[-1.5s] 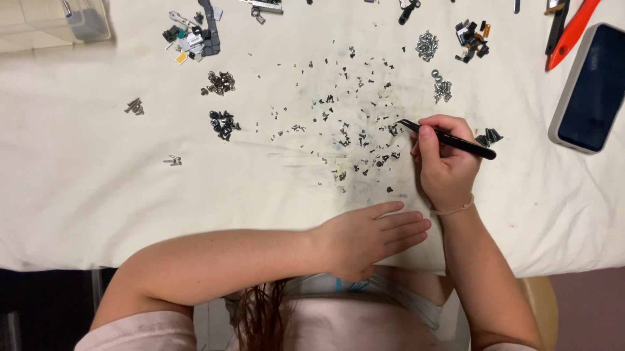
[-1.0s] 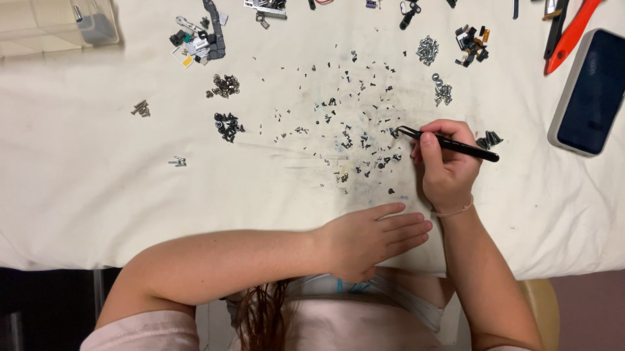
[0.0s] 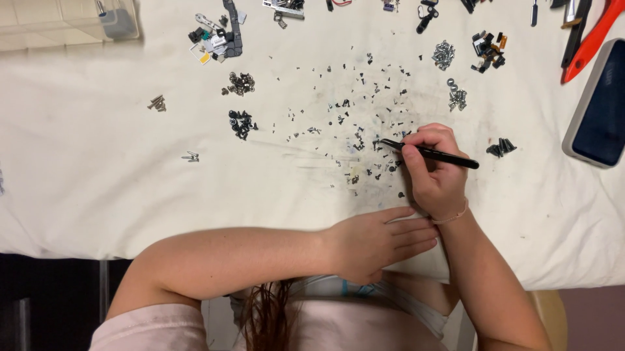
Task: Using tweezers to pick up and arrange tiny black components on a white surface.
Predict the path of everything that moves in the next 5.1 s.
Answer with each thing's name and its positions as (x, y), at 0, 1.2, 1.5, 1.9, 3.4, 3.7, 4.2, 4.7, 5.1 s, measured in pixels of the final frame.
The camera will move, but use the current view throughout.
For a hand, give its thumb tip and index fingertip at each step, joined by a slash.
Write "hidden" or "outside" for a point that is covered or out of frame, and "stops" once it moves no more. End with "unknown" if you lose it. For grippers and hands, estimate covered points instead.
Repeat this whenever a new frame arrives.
black curved tweezers: (431, 154) (418, 158) (432, 181) (405, 184) (423, 166) (431, 159) (409, 164) (407, 166) (404, 168)
right hand: (406, 144)/(410, 144) (395, 141)/(408, 144) (409, 165)/(415, 165) (383, 172)/(382, 168) (398, 153)/(410, 158) (409, 147)/(418, 150) (385, 153)/(395, 161) (384, 153)/(393, 161) (381, 157)/(391, 163)

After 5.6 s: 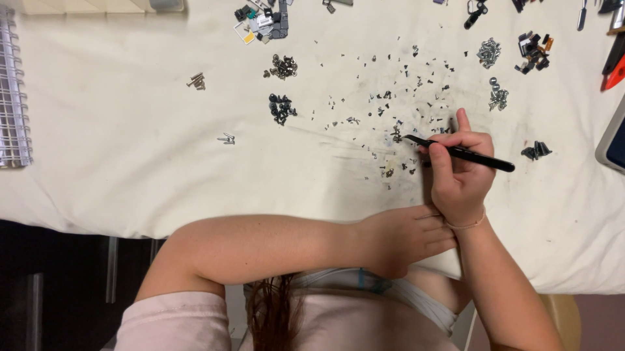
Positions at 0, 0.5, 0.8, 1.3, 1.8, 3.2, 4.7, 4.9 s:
black curved tweezers: (460, 153) (332, 58) (424, 92) (451, 148) (454, 147) (436, 155) (523, 150) (511, 148)
left hand: (406, 260)/(456, 239) (406, 265)/(440, 247) (410, 261)/(455, 240) (407, 257)/(459, 237) (405, 261)/(460, 239) (409, 259)/(454, 241) (409, 268)/(464, 239) (406, 265)/(462, 238)
right hand: (434, 142)/(447, 145) (305, 56)/(311, 56) (394, 86)/(399, 78) (424, 139)/(428, 138) (428, 138)/(430, 139) (412, 139)/(420, 143) (504, 133)/(505, 134) (493, 128)/(500, 135)

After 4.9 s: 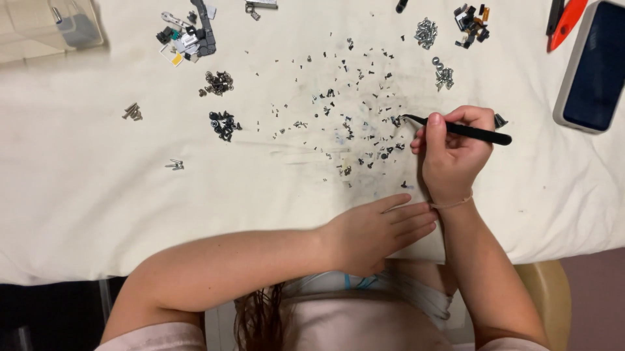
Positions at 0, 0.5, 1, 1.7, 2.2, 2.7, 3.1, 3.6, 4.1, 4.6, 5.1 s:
black curved tweezers: (458, 129) (460, 127) (285, 73) (469, 122) (453, 139) (471, 120) (289, 71) (371, 77) (448, 141) (449, 137) (442, 155)
tiny dark screw: hidden (403, 119) (229, 93) hidden hidden hidden hidden hidden hidden hidden hidden
tiny dark screw: hidden hidden hidden hidden (400, 123) (408, 113) (232, 86) hidden hidden hidden hidden
left hand: (381, 260)/(430, 225) (381, 258)/(431, 226) (390, 255)/(424, 238) (388, 254)/(431, 227) (378, 260)/(429, 226) (380, 261)/(432, 227) (388, 256)/(418, 239) (385, 256)/(420, 232) (376, 258)/(429, 225) (377, 257)/(429, 225) (382, 265)/(412, 235)
right hand: (437, 111)/(447, 117) (441, 111)/(453, 114) (255, 71)/(268, 68) (450, 104)/(445, 106) (431, 125)/(427, 126) (457, 107)/(447, 111) (258, 69)/(256, 73) (340, 67)/(337, 61) (423, 136)/(418, 135) (422, 132)/(418, 133) (430, 157)/(418, 153)

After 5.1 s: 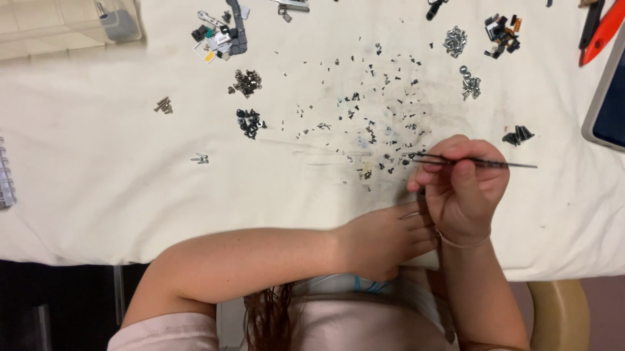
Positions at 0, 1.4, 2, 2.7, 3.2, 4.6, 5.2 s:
black curved tweezers: (474, 162) (427, 155) (451, 126) (414, 111) (279, 54) (474, 174) (472, 174)
tiny dark screw: hidden hidden (380, 136) (363, 128) hidden hidden hidden
left hand: (398, 269)/(431, 241) (398, 267)/(442, 237) (403, 267)/(441, 238) (397, 265)/(425, 249) (406, 259)/(424, 248) (398, 267)/(443, 239) (398, 267)/(438, 240)
right hand: (461, 163)/(448, 158) (396, 147)/(398, 146) (427, 115)/(433, 116) (401, 103)/(413, 107) (253, 53)/(272, 50) (432, 155)/(446, 160) (439, 157)/(449, 160)

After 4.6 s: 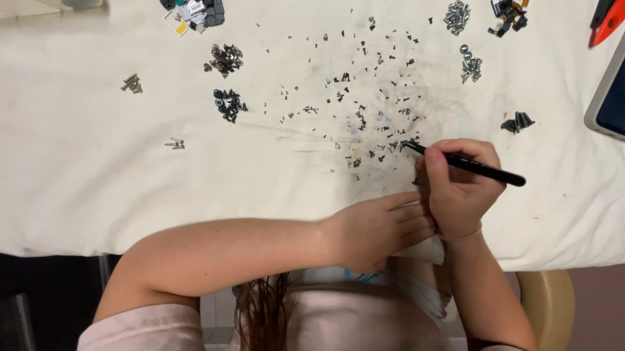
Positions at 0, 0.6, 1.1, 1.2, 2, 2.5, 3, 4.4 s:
black curved tweezers: (465, 164) (463, 164) (462, 153) (473, 146) (334, 82) (437, 171) (432, 175) (451, 170)
left hand: (385, 258)/(431, 230) (385, 259)/(426, 232) (389, 248)/(435, 230) (388, 247)/(437, 229) (407, 241)/(410, 245) (386, 253)/(428, 248) (387, 250)/(421, 250) (395, 257)/(422, 254)
right hand: (422, 143)/(436, 149) (429, 146)/(440, 149) (432, 140)/(438, 143) (449, 135)/(451, 137) (292, 77)/(300, 65) (397, 155)/(408, 155) (396, 154)/(402, 159) (430, 151)/(445, 162)

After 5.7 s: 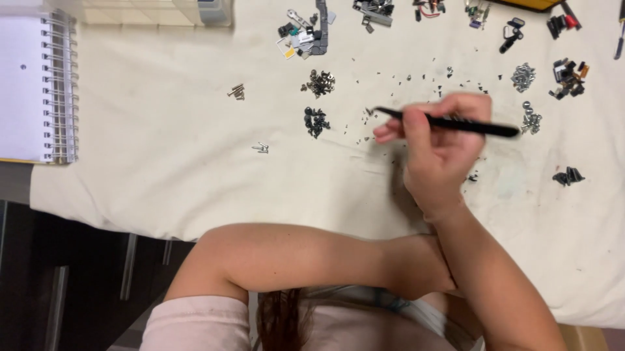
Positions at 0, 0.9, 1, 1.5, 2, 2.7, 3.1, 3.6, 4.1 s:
black curved tweezers: (447, 122) (498, 185) (496, 204) (478, 204) (475, 134) (438, 88) (498, 207) (485, 223) (469, 227)
tiny dark screw: hidden hidden hidden (423, 187) (398, 128) hidden hidden hidden hidden
left hand: (438, 284)/(453, 289) (444, 277)/(456, 281) (443, 280)/(458, 286) (436, 280)/(474, 280) (437, 281)/(463, 282) (436, 280)/(454, 287) (439, 277)/(461, 282) (443, 275)/(462, 276) (448, 280)/(474, 281)
right hand: (414, 107)/(439, 112) (474, 169)/(471, 172) (470, 188)/(464, 189) (450, 188)/(448, 192) (444, 121)/(440, 124) (406, 78)/(407, 71) (463, 187)/(475, 188) (460, 192)/(469, 193) (441, 197)/(449, 195)

